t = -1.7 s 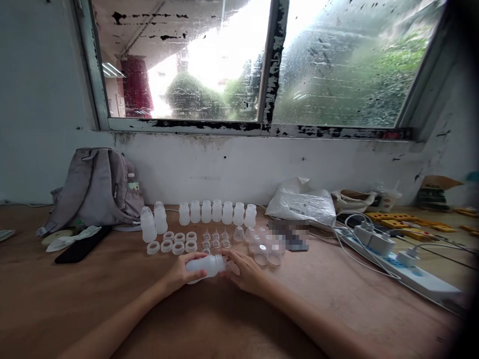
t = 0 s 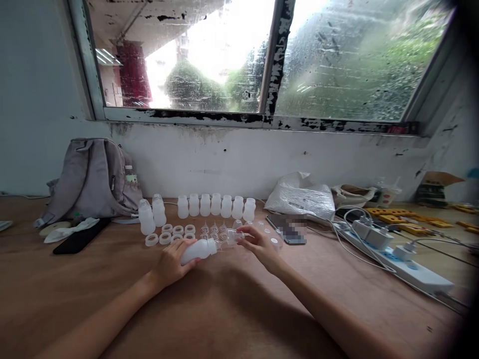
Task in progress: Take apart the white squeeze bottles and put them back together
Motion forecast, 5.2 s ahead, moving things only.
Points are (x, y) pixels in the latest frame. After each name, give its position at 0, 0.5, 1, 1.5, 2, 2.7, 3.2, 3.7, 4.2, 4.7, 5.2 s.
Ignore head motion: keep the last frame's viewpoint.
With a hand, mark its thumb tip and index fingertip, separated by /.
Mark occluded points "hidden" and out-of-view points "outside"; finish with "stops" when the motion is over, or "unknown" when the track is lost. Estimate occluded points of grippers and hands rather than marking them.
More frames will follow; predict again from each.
white squeeze bottle with collar and nozzle: (198, 250) (199, 253) (202, 260) (206, 263) (209, 251) (205, 253) (183, 204) (173, 205) stops
clear dome cap: (239, 237) (226, 249) (225, 257) (226, 260) (221, 235) (204, 233) (179, 188) hidden hidden hidden (170, 196)
left hand: (197, 258)/(197, 241) (198, 262)/(199, 244) (199, 269)/(203, 250) (201, 271)/(203, 252) (206, 267)/(208, 248) (203, 232)/(204, 218) (184, 185)/(180, 184) (178, 189)/(173, 190) (174, 193)/(169, 192) (179, 196)/(177, 188) (195, 240)/(195, 237)
right hand: (240, 239)/(239, 233) (233, 249)/(229, 240) (228, 260)/(224, 249) (228, 265)/(225, 253) (233, 250)/(231, 229) (224, 256)/(223, 248) (225, 257)/(224, 250) (225, 257)/(224, 251) (225, 258)/(223, 253) (225, 259)/(223, 256) (206, 246)/(208, 240)

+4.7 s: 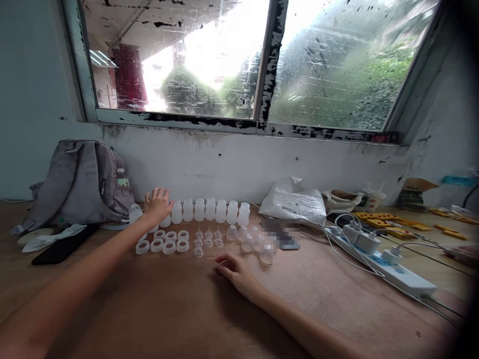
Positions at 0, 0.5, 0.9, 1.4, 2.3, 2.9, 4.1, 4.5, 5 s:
white screw collar ring: (183, 246) (189, 244) (194, 242) (206, 258) (208, 264) (204, 254) (207, 247) (206, 247) (203, 242)
clear nozzle tip: (198, 251) (197, 251) (204, 261) (206, 264) (208, 263) (205, 250) (207, 246) (206, 247) (204, 241)
left hand: (173, 201)/(171, 192) (189, 247)/(188, 244) (196, 247)/(197, 239) (210, 266)/(212, 253) (213, 274)/(213, 260) (203, 244)/(205, 246) (206, 252)/(208, 246) (206, 253)/(209, 247) (201, 239)/(202, 237)
right hand: (219, 267)/(217, 264) (200, 253)/(202, 247) (208, 264)/(208, 259) (214, 252)/(211, 249) (216, 252)/(212, 249) (213, 260)/(208, 248) (211, 248)/(214, 247) (211, 249)/(212, 246) (211, 239)/(207, 237)

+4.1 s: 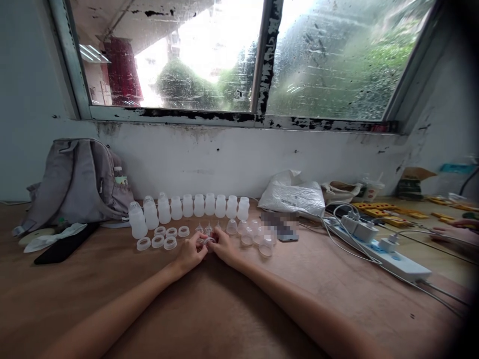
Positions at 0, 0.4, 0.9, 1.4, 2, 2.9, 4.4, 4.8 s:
white screw collar ring: (207, 241) (207, 242) (203, 237) (200, 233) (201, 237) (200, 238) (217, 239) (218, 240)
clear nozzle tip: (207, 240) (207, 242) (204, 236) (204, 233) (205, 237) (204, 238) (220, 238) hidden
white squeeze bottle: (176, 207) (176, 207) (176, 207) (176, 207) (176, 207) (183, 211) (206, 243) (208, 242)
left hand: (207, 246)/(208, 241) (206, 247)/(209, 241) (201, 234)/(202, 232) (204, 233)/(204, 236) (208, 239)/(206, 237) (181, 202)/(180, 203) (212, 248)/(209, 233) (213, 250)/(210, 230)
right hand: (211, 243)/(214, 241) (212, 243)/(213, 240) (211, 234)/(208, 231) (210, 234)/(211, 242) (208, 237)/(210, 244) (209, 238)/(209, 245) (222, 234)/(225, 243) (220, 231)/(225, 243)

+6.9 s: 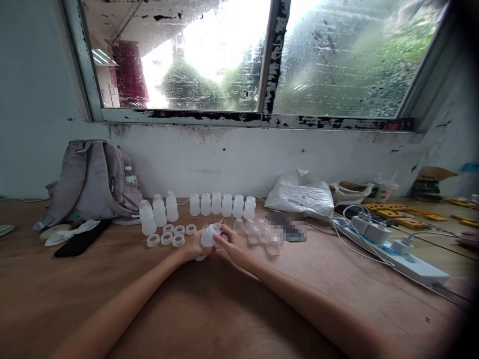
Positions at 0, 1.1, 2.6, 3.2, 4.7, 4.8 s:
white squeeze bottle: (207, 240) hidden (221, 245) (220, 248) (185, 207) (185, 207)
clear dome cap: (238, 225) (240, 223) (222, 225) (221, 227) hidden hidden
right hand: (216, 235)/(212, 228) (241, 220)/(241, 216) (221, 227)/(223, 224) (221, 232)/(227, 224) (226, 229)/(228, 229) (226, 231)/(229, 230)

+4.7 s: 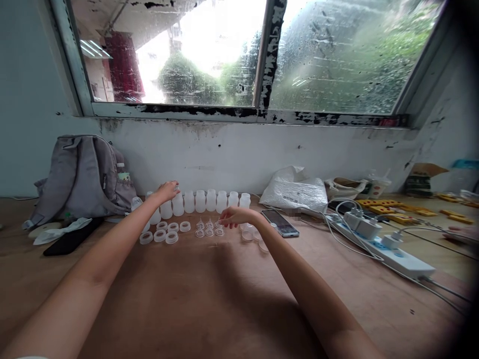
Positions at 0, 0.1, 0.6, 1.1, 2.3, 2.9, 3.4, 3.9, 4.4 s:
white screw collar ring: (172, 237) (172, 237) (172, 237) (172, 236) (205, 243) (207, 248) (203, 244) (206, 249) (212, 241)
clear nozzle tip: (219, 231) (219, 231) (219, 231) (220, 228) (207, 253) (206, 248) (203, 240) (206, 246) (211, 240)
left hand: (179, 191)/(178, 185) (179, 191)/(179, 185) (180, 191)/(180, 181) (177, 241)/(173, 237) (209, 249)/(209, 238) (211, 257)/(212, 245) (201, 233)/(201, 237) (205, 235)/(205, 239) (212, 246)/(212, 240)
right hand: (218, 226)/(221, 226) (218, 228)/(222, 227) (221, 230)/(221, 226) (222, 235)/(222, 232) (218, 231)/(218, 230) (216, 233)/(216, 233) (216, 243)/(211, 237) (211, 249)/(209, 241) (214, 240)/(216, 239)

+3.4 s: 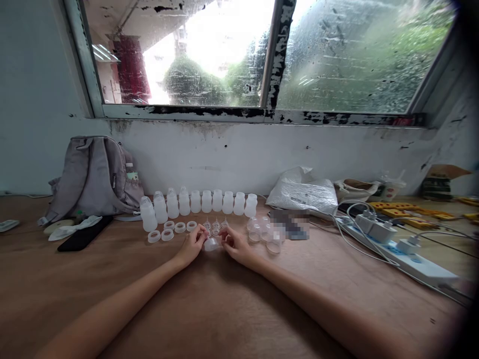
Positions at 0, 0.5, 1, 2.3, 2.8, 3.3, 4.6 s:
white screw collar ring: (211, 244) (214, 249) (219, 241) (217, 241) (213, 238) (209, 239) (218, 229)
clear nozzle tip: (211, 240) (214, 246) (219, 240) (217, 239) (214, 237) (212, 238) (222, 229)
left hand: (208, 233)/(209, 237) (213, 235)/(212, 239) (220, 246)/(220, 240) (220, 246)/(217, 239) (214, 242)/(213, 235) (212, 238)/(211, 236) (199, 212)/(201, 207)
right hand: (224, 243)/(219, 237) (219, 249)/(217, 241) (222, 240)/(224, 239) (221, 240)/(220, 238) (218, 236)/(217, 237) (217, 237)/(217, 240) (225, 229)/(227, 231)

